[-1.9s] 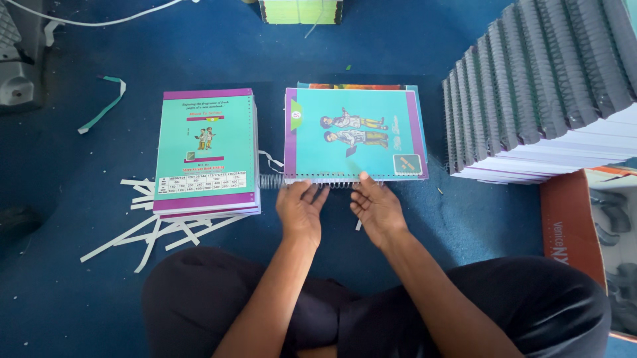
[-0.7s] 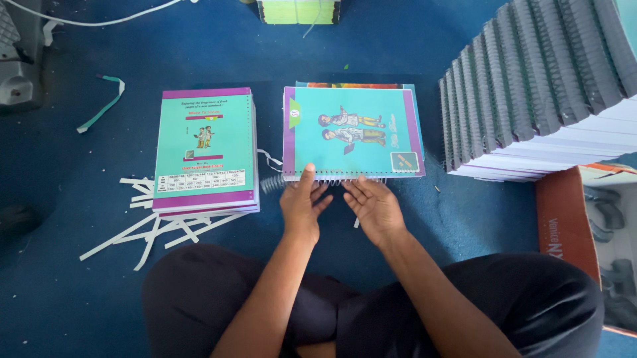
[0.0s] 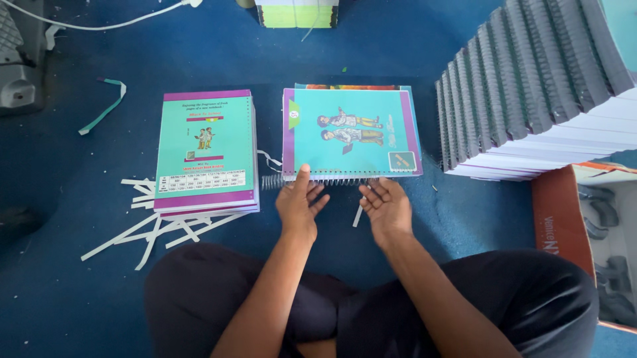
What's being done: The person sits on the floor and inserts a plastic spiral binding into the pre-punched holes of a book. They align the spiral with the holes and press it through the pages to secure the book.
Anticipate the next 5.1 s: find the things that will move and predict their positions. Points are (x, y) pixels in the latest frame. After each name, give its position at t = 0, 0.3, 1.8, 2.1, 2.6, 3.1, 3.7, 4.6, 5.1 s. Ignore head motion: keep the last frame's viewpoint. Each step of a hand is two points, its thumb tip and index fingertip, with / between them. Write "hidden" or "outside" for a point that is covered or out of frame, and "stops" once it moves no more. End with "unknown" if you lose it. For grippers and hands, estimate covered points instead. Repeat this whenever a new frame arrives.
right hand: (384, 179)/(378, 178) (385, 180)/(384, 181) (385, 167)/(369, 174) (368, 177)/(370, 167) (375, 170)/(365, 175) (363, 173)/(359, 179) (352, 180)/(354, 171) (356, 175)/(350, 177) (361, 180)/(351, 178)

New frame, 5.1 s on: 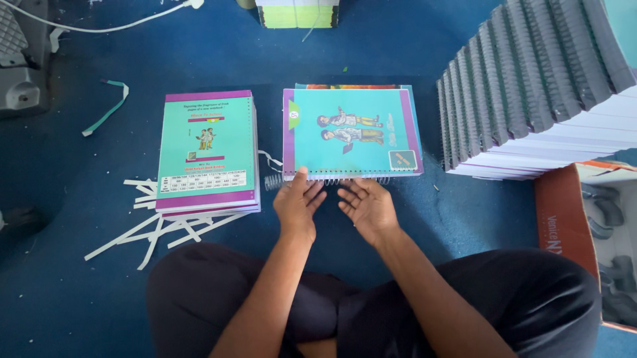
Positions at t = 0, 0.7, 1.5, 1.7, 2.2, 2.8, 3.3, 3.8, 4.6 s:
right hand: (360, 180)/(351, 178) (371, 177)/(368, 180) (389, 173)/(386, 178) (392, 170)/(383, 180) (392, 169)/(381, 180) (364, 176)/(367, 169) (371, 168)/(361, 177) (358, 173)/(355, 176) (354, 177)/(352, 172)

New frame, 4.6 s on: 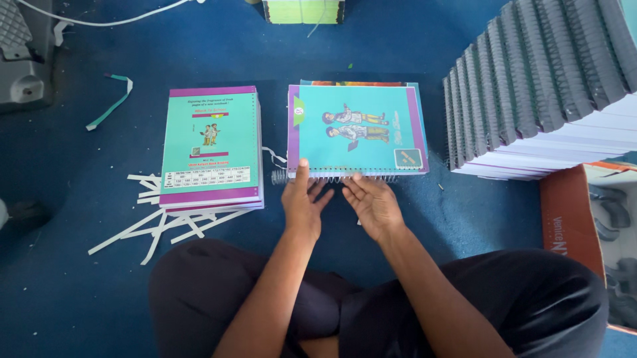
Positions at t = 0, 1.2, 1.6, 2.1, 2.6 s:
left hand: (301, 165)/(310, 168) (302, 171)/(307, 169) (302, 166)/(306, 181) (303, 170)/(306, 176) (305, 172)/(307, 172)
right hand: (357, 175)/(355, 169) (370, 166)/(365, 174) (395, 170)/(384, 174) (399, 170)/(396, 175) (401, 166)/(392, 176)

